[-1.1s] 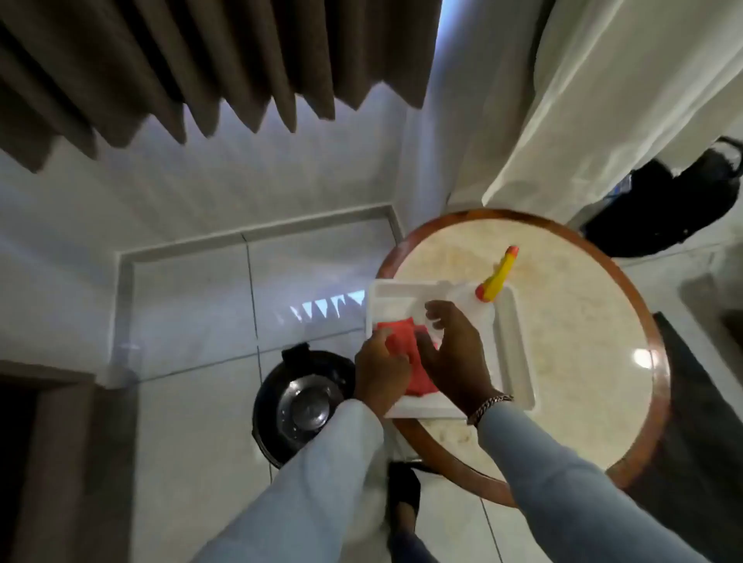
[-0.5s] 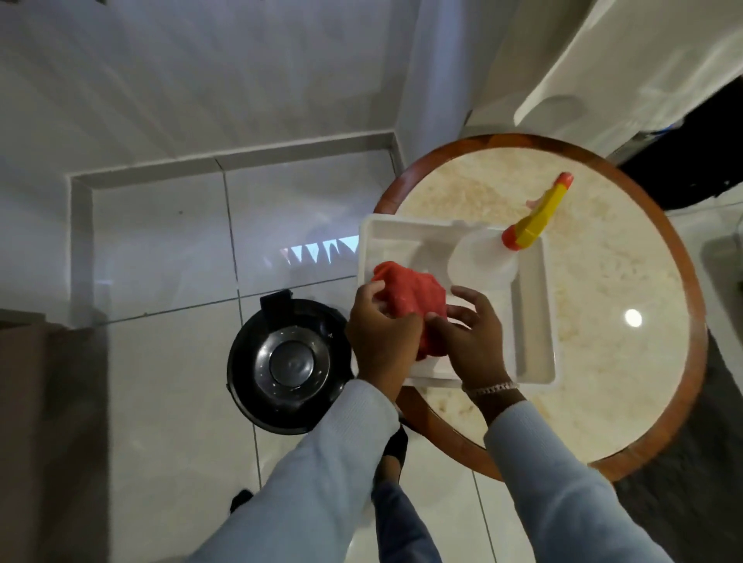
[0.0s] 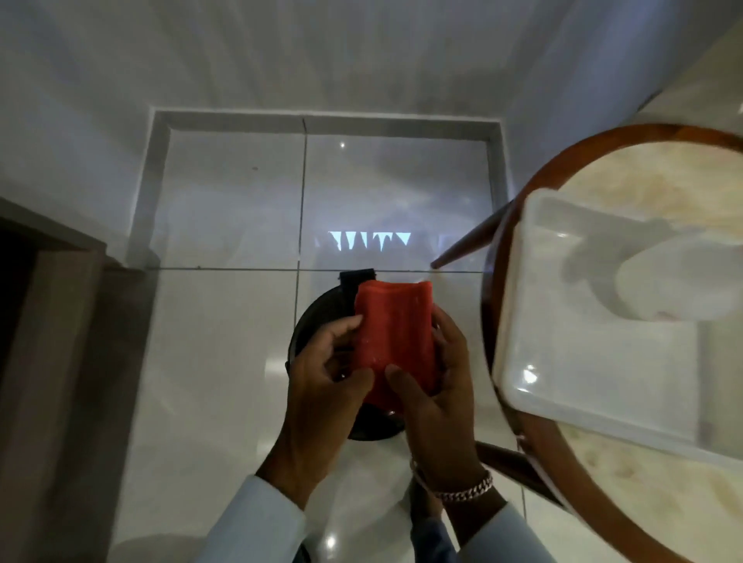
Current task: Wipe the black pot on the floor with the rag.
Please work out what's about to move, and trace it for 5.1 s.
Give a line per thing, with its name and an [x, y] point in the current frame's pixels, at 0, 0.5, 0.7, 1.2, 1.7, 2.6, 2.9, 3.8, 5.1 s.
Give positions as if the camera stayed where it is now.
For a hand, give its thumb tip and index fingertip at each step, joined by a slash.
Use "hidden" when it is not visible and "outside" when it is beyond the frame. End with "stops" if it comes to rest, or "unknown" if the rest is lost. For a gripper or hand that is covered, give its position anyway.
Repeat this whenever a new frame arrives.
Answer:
red rag: [395, 341] [377, 350] [374, 341] [334, 324] [348, 341] [352, 368] [341, 351] [358, 379] [317, 370]
left hand: [371, 368]/[366, 318] [343, 395]/[303, 319] [341, 417]/[323, 327] [343, 415]/[322, 323] [342, 413]/[318, 323] [343, 411]/[320, 325] [345, 410]/[320, 324] [346, 413]/[325, 327] [379, 318]/[388, 281]
right hand: [391, 362]/[429, 307] [377, 354]/[388, 328] [346, 358]/[359, 325] [324, 339]/[323, 313] [335, 357]/[339, 328] [339, 391]/[339, 361] [323, 366]/[328, 337] [349, 404]/[344, 378] [311, 402]/[304, 371]

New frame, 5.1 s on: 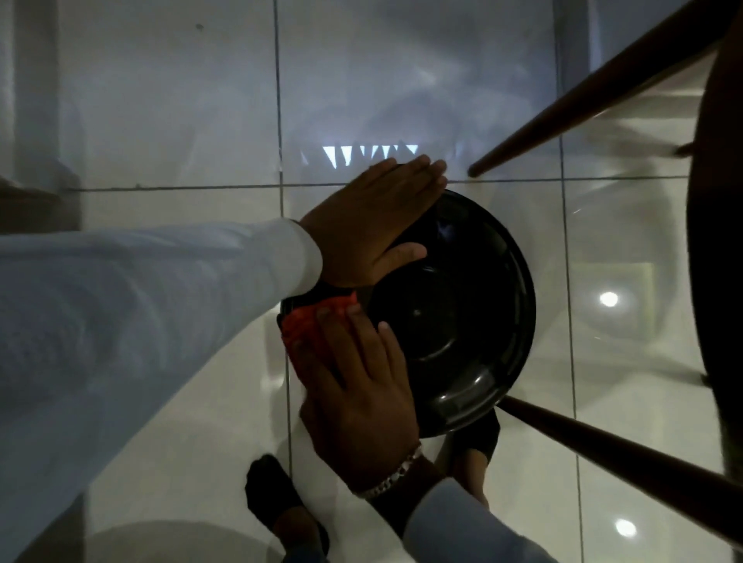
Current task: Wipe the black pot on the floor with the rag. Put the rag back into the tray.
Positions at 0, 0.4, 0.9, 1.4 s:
red rag: [323, 337] [465, 360] [633, 410] hidden
right hand: [316, 389]/[301, 341] [463, 390]/[450, 350] unknown

